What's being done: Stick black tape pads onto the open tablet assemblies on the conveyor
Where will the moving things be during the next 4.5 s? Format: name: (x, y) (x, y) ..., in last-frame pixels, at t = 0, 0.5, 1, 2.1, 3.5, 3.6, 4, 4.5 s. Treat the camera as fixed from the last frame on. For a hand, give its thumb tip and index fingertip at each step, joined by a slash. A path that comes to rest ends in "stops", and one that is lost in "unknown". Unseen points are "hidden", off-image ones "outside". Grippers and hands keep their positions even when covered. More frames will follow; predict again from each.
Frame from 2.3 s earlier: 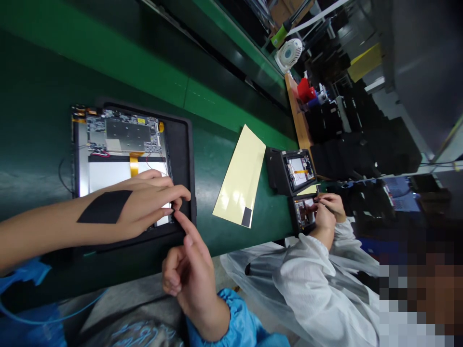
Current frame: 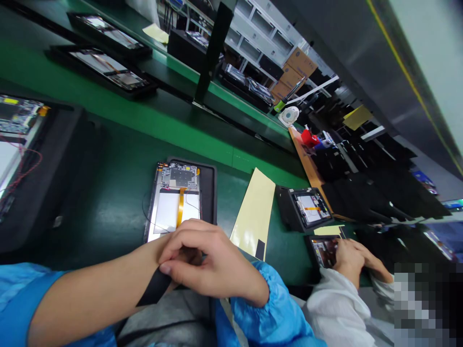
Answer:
black tape strip: (163, 274) (206, 235) (212, 207) (201, 225) (199, 208) stops
right hand: (150, 266)/(164, 276) (212, 228)/(213, 234) (219, 214)/(218, 205) (200, 254)/(204, 230) (201, 208)/(201, 211) (202, 204)/(201, 207) (200, 204)/(198, 205) (210, 204)/(203, 197)

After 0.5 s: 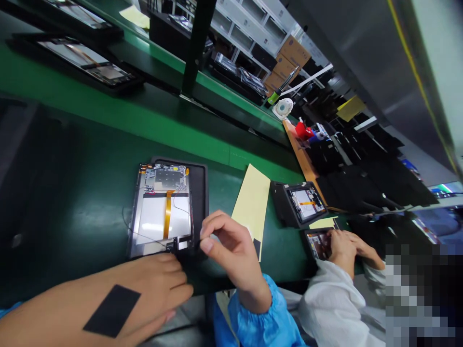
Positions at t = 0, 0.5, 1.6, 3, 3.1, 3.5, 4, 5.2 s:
open tablet assembly in black foam tray: (166, 208) (166, 208) (166, 208) (166, 208) (166, 208) (166, 208) (166, 208) (176, 204)
black tape strip: (194, 245) (204, 208) (192, 228) (190, 211) (190, 210) (190, 210) (191, 209) (194, 208)
right hand: (199, 238)/(201, 243) (211, 217)/(209, 207) (192, 260)/(194, 236) (191, 212)/(191, 213) (192, 207)/(192, 209) (190, 206)/(189, 207) (201, 206)/(194, 198) (195, 210)/(205, 191)

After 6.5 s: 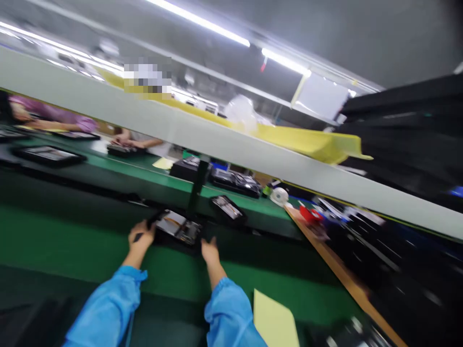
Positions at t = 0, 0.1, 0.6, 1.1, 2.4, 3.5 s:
open tablet assembly in black foam tray: (177, 227) (185, 227) (164, 316) outside outside outside
left hand: (159, 218)/(152, 216) (161, 215)/(154, 214) outside outside outside outside
right hand: (200, 231)/(206, 228) (199, 226)/(205, 224) (212, 257)/(218, 250) outside/(167, 342) outside outside

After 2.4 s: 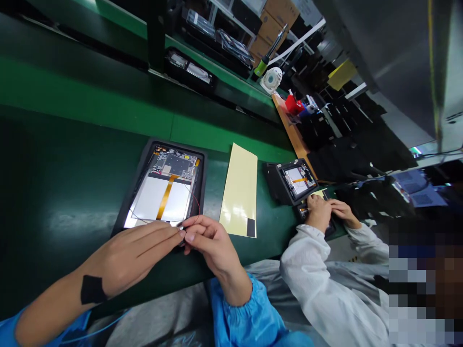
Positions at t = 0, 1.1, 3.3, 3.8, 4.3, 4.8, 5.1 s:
black tape strip: hidden hidden (171, 245) (178, 228) (181, 231) hidden hidden
left hand: (158, 248)/(180, 241) (148, 237)/(167, 231) (168, 241)/(182, 236) (156, 237)/(170, 232) (169, 235)/(179, 233) (167, 235)/(183, 233) (167, 240)/(185, 235)
right hand: (180, 237)/(181, 226) (181, 234)/(178, 235) (175, 243)/(179, 254) (191, 250)/(180, 230) (190, 232)/(211, 207) (192, 209)/(196, 188) (194, 202)/(196, 180)

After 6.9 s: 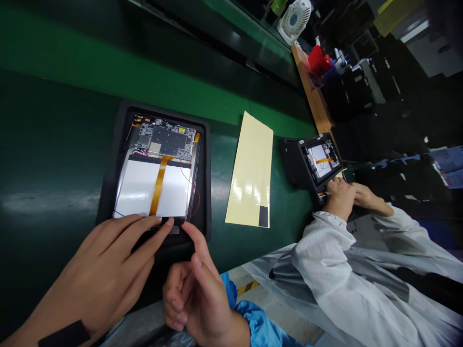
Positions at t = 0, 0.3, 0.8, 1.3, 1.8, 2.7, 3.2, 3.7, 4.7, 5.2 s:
black tape strip: hidden hidden hidden hidden hidden hidden hidden hidden (112, 333) outside
left hand: (146, 256)/(166, 227) (159, 254)/(171, 222) (184, 198)/(188, 217) (184, 209)/(185, 218) (182, 208)/(184, 214) (183, 213)/(186, 217) (183, 213)/(184, 219) (184, 215)/(189, 217) unknown
right hand: (194, 249)/(174, 224) (199, 250)/(178, 225) (206, 248)/(182, 224) (196, 256)/(180, 224) (151, 295)/(177, 221) (173, 274)/(178, 227) (172, 262)/(177, 223) (189, 262)/(178, 240) (73, 337)/(89, 302) unknown

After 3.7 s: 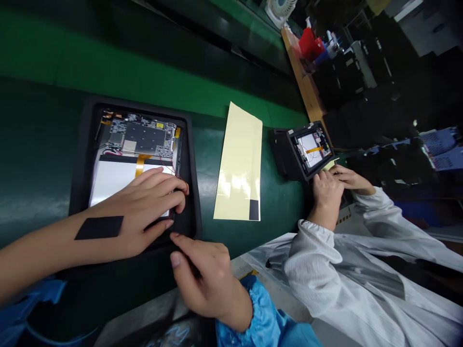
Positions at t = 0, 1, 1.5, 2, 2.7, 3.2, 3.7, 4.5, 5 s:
black tape strip: hidden outside hidden (217, 166) (192, 197) (178, 199) (171, 188) (175, 180) (178, 181)

